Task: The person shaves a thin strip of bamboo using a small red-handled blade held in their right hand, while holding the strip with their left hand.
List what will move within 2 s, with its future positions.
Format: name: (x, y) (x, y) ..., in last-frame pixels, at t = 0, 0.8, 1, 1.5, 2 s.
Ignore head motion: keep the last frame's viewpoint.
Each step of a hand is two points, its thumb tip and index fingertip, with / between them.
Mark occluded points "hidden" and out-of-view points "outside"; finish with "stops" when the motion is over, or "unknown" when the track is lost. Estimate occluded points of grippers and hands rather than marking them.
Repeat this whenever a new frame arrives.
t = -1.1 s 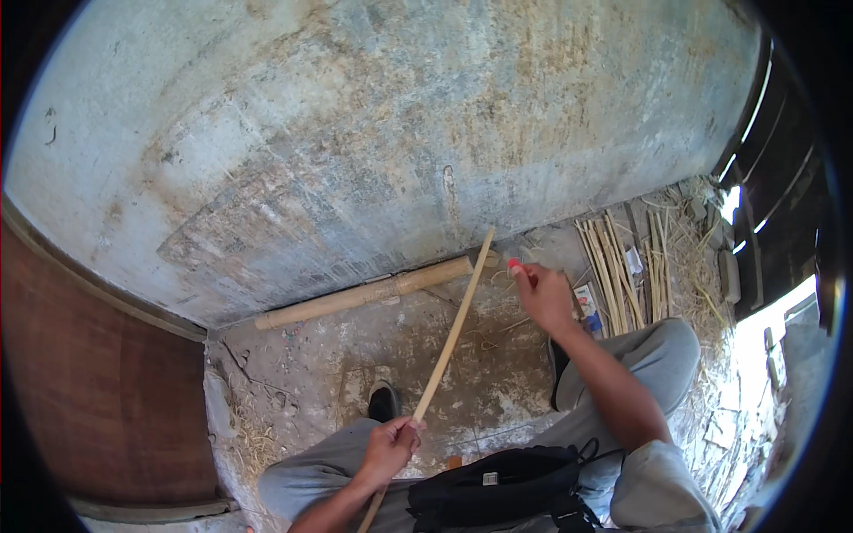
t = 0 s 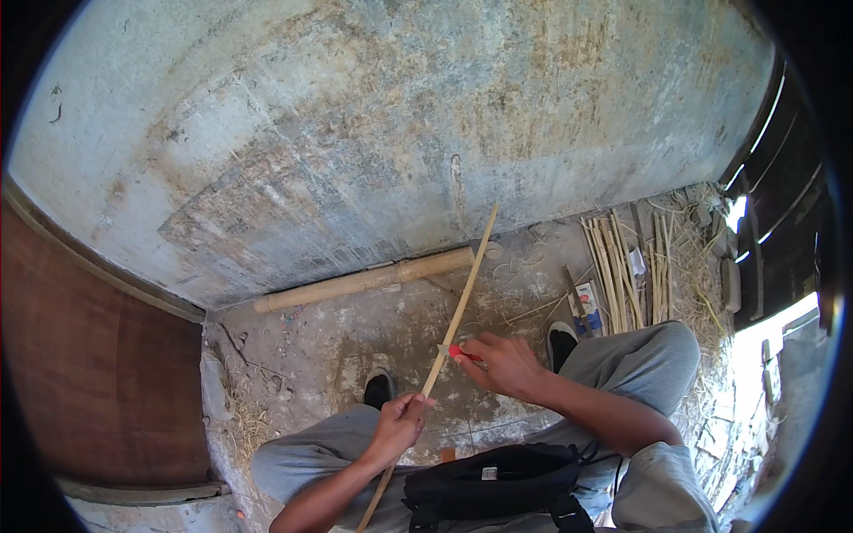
small red-handled blade: (458, 353) (462, 341) (461, 341) (511, 277) (458, 342)
left hand: (420, 397)/(432, 405) (423, 401)/(429, 424) (422, 402)/(428, 425) (423, 414)/(431, 436) (416, 396)/(430, 422)
right hand: (460, 362)/(468, 354) (464, 349)/(475, 345) (464, 348)/(473, 343) (514, 278)/(523, 282) (461, 345)/(471, 341)

